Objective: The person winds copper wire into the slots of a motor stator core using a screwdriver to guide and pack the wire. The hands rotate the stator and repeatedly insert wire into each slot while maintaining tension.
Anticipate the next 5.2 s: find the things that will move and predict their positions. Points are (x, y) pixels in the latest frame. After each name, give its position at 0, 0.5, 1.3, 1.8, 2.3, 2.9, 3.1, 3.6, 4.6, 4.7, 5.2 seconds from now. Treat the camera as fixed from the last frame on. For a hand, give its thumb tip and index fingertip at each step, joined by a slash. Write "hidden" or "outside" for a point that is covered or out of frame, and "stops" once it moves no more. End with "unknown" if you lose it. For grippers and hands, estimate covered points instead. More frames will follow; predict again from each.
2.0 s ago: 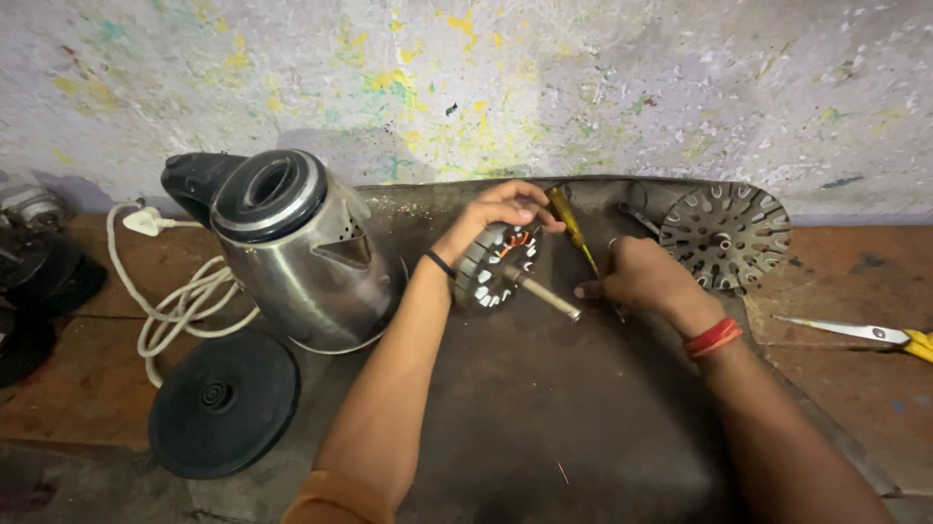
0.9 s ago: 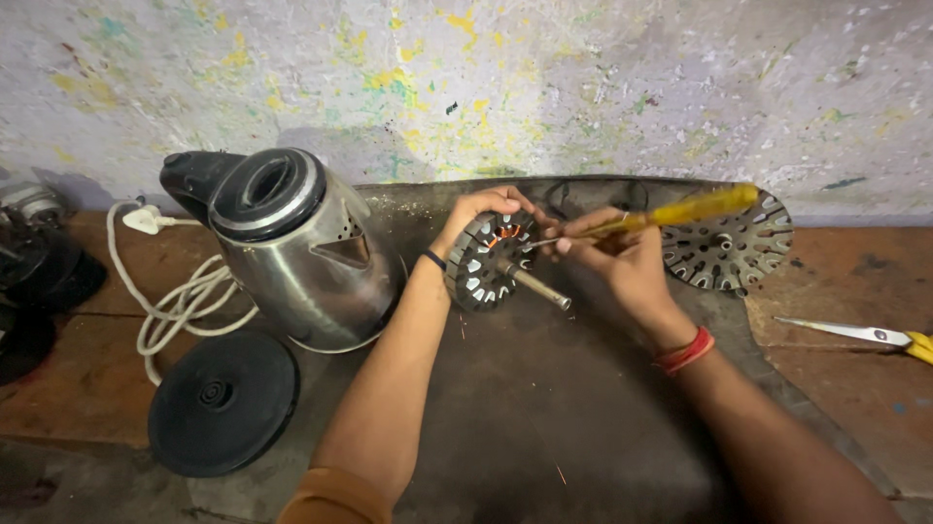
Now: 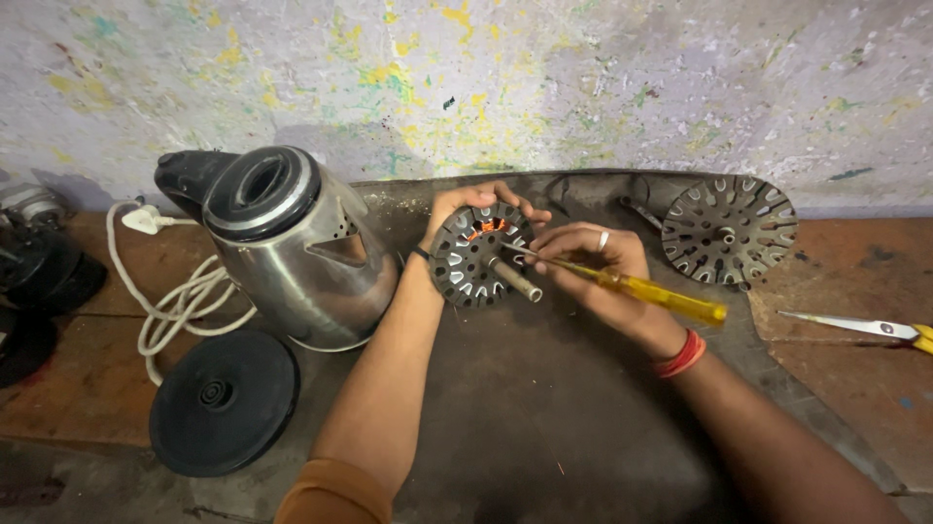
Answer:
stator core with copper windings: (480, 255) (483, 256) (484, 256) (489, 255) (496, 260) (493, 257) (491, 256) (494, 256) (546, 255) stops
yellow-handled screwdriver: (614, 281) (610, 261) (604, 247) (636, 243) (632, 245) (619, 252) (617, 259) (726, 199) (559, 197) stops
thin copper wire: hidden hidden hidden hidden hidden hidden hidden hidden (576, 339) (580, 322) (584, 306)
left hand: (485, 198)/(508, 203) (501, 206)/(520, 207) (498, 202)/(519, 206) (507, 199)/(523, 201) (522, 203)/(537, 208) (511, 199)/(527, 203) (511, 198)/(525, 201) (510, 197)/(535, 200) (555, 203)/(537, 204) (553, 201)/(548, 188) (566, 240)/(567, 202)
right hand: (544, 267)/(542, 257) (538, 259)/(541, 247) (548, 242)/(547, 236) (562, 240)/(573, 235) (559, 241)/(567, 239) (549, 246)/(555, 242) (544, 250)/(550, 248) (665, 191)/(655, 193) (577, 259)/(593, 268) (575, 264)/(575, 264) (549, 327)/(538, 322)

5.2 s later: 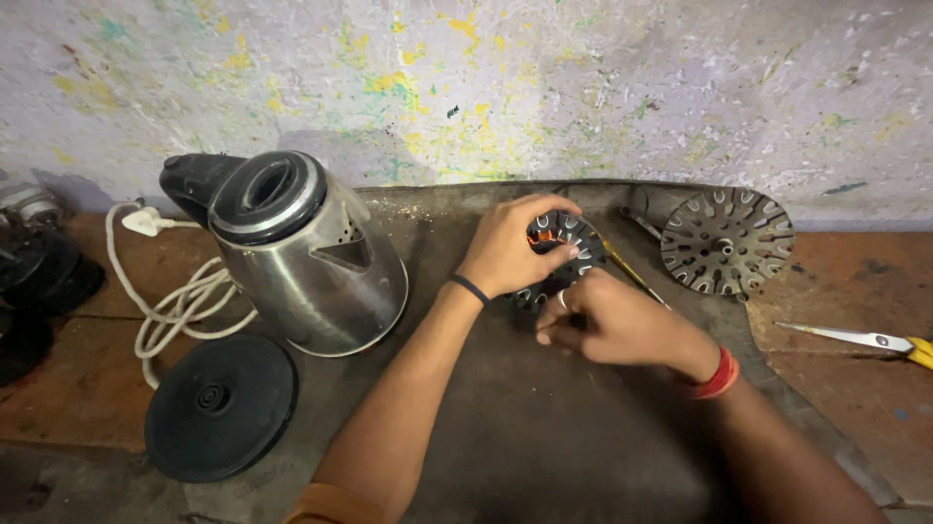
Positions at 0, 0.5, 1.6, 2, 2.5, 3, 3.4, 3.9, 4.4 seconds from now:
thin copper wire: (589, 316) (594, 299) (588, 332) (585, 336) (579, 351) (582, 347) (583, 349) (591, 354) (578, 361)
left hand: (573, 250)/(575, 212) (560, 246)/(584, 202) (561, 234)/(585, 223) (569, 244)/(577, 219) (546, 217)/(557, 218) (559, 235)/(553, 231) (557, 239)/(558, 230) (555, 238)/(560, 227) (559, 238)/(560, 215)
right hand: (555, 337)/(543, 331) (596, 234)/(594, 229) (602, 228)/(590, 229) (601, 218)/(595, 227) (569, 247)/(575, 231) (573, 251)/(585, 244) (577, 277)/(569, 272) (572, 288)/(570, 287) (571, 292)/(556, 289)

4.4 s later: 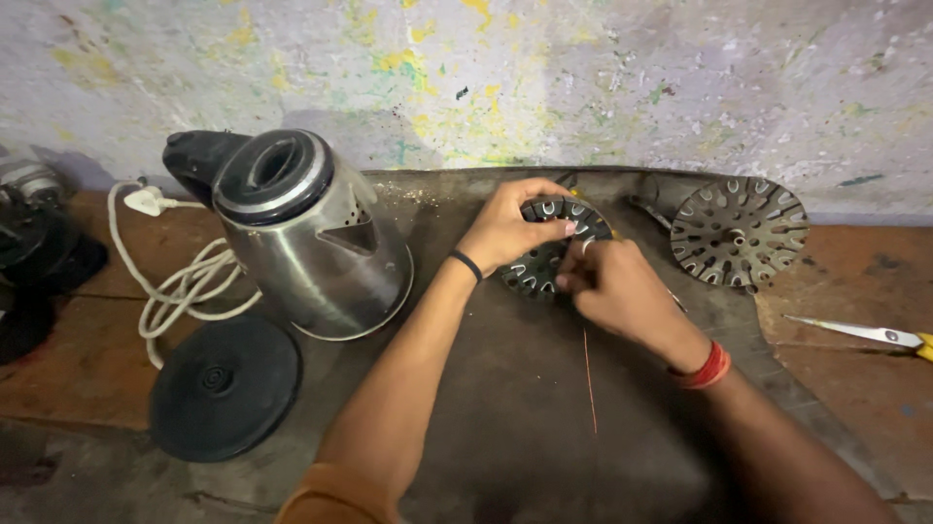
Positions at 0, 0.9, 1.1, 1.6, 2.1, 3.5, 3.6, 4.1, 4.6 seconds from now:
thin copper wire: (588, 354) (526, 308) (530, 288) hidden hidden hidden hidden (603, 307) (610, 312)
left hand: (571, 229)/(572, 204) (574, 235)/(575, 210) (577, 237)/(576, 210) (575, 236)/(575, 207) (576, 229)/(577, 205) (577, 247)/(579, 209) (572, 248)/(578, 207) (569, 216)/(584, 207) (589, 236)/(593, 203)
right hand: (582, 283)/(567, 280) (504, 355)/(508, 356) (505, 382)/(484, 335) (719, 373)/(581, 325) (573, 247)/(563, 268) (549, 372)/(538, 376) (561, 325)/(552, 328) (603, 214)/(600, 213) (610, 206)/(607, 208)

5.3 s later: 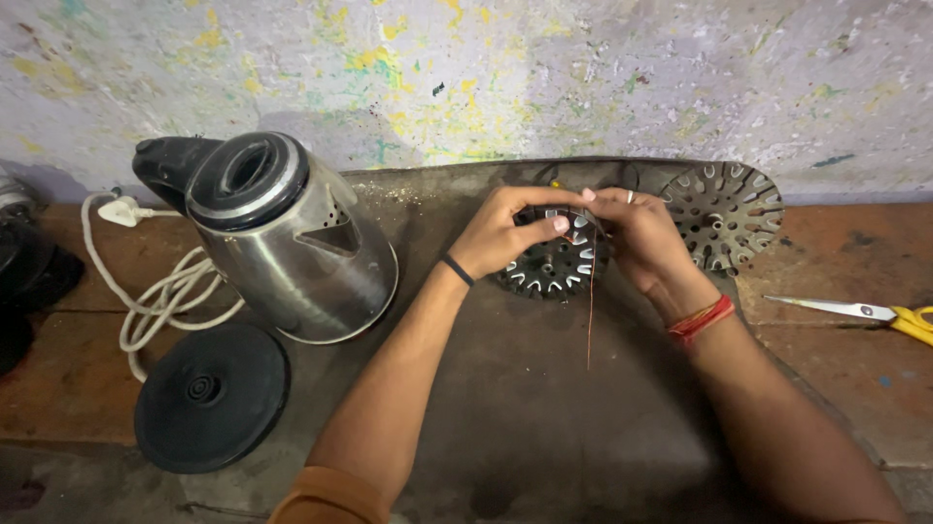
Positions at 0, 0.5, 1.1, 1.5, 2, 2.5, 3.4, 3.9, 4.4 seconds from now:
thin copper wire: (592, 298) (583, 308) (574, 316) (571, 325) (573, 333) (587, 341) (578, 348) (584, 348) (576, 350)
left hand: (567, 226)/(583, 202) (566, 234)/(572, 215) (554, 209)/(551, 211) (553, 218)/(551, 218) (558, 230)/(552, 225) (554, 234)/(560, 192) (541, 231)/(535, 196) (535, 226)/(538, 196) (543, 222)/(539, 197)
right hand: (593, 200)/(586, 204) (586, 208)/(576, 211) (594, 192)/(592, 204) (601, 194)/(613, 230) (568, 265)/(572, 275) (572, 279)/(560, 286) (556, 286)/(532, 292) (557, 286)/(566, 301) (544, 293)/(547, 294)

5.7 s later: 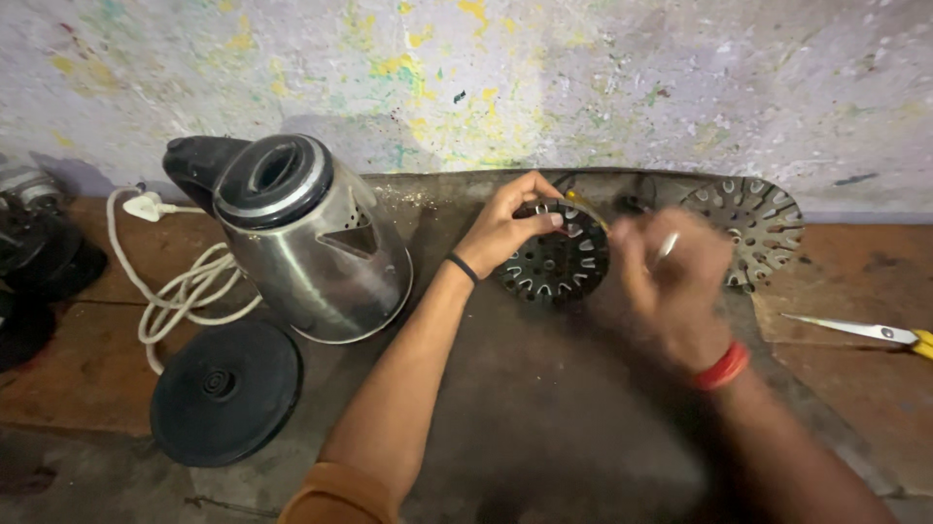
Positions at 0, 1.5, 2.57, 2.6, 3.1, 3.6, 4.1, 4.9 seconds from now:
yellow-handled screwdriver: (609, 234) (681, 209) (694, 222) (694, 222) (702, 211) (712, 169) (616, 258) (616, 258)
left hand: (558, 223)/(556, 206) (558, 236)/(553, 209) (559, 238)/(554, 209) (559, 237)/(554, 208) (560, 234)/(555, 207) (560, 234)/(549, 208) (557, 216)/(551, 207) (571, 261)/(572, 222)
right hand: (619, 220)/(644, 252) (609, 219)/(621, 207) (618, 221)/(634, 218) (618, 221)/(635, 218) (625, 213)/(640, 206) (660, 178)/(668, 214) (593, 244)/(595, 222) (506, 404)/(496, 390)

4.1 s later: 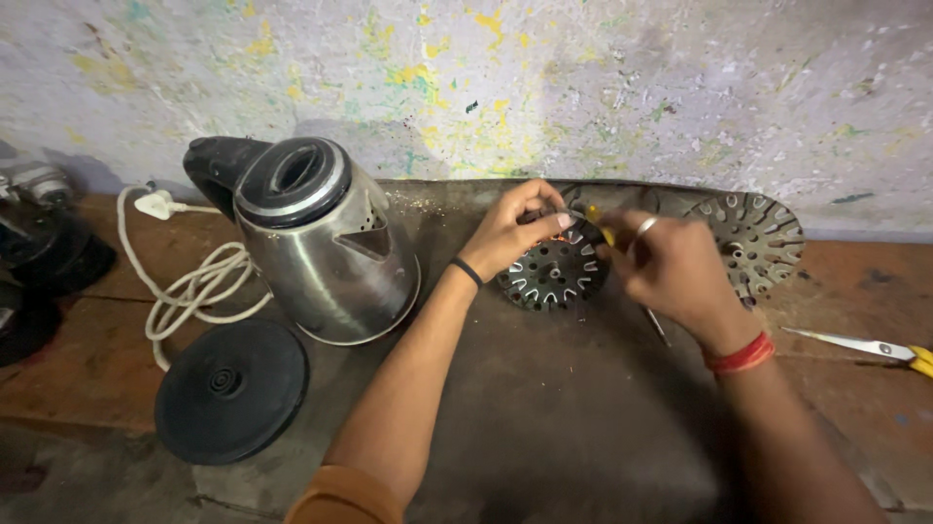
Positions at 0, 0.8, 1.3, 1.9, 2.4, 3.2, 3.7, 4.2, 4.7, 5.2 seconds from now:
stator core with copper windings: (553, 261) (565, 267) (566, 266) (569, 268) (568, 272) (567, 270) stops
thin copper wire: hidden hidden hidden (613, 301) (611, 296) (591, 339) (591, 350) (594, 373) (568, 398) (538, 365)
left hand: (566, 221)/(561, 213) (579, 266)/(581, 228) (572, 268)/(585, 231) (576, 229)/(602, 217) (593, 265)/(598, 229) (573, 241)/(578, 242) (572, 230)/(569, 241) (576, 236)/(575, 225) (579, 245)/(585, 221) (577, 247)/(579, 222)
right hand: (602, 250)/(605, 228) (515, 405)/(506, 390) (622, 221)/(621, 213) (618, 220)/(616, 207) (616, 221)/(614, 215) (615, 233)/(608, 218) (579, 290)/(597, 310) (581, 335)/(577, 338) (549, 385)/(550, 383) (522, 501)/(527, 489)

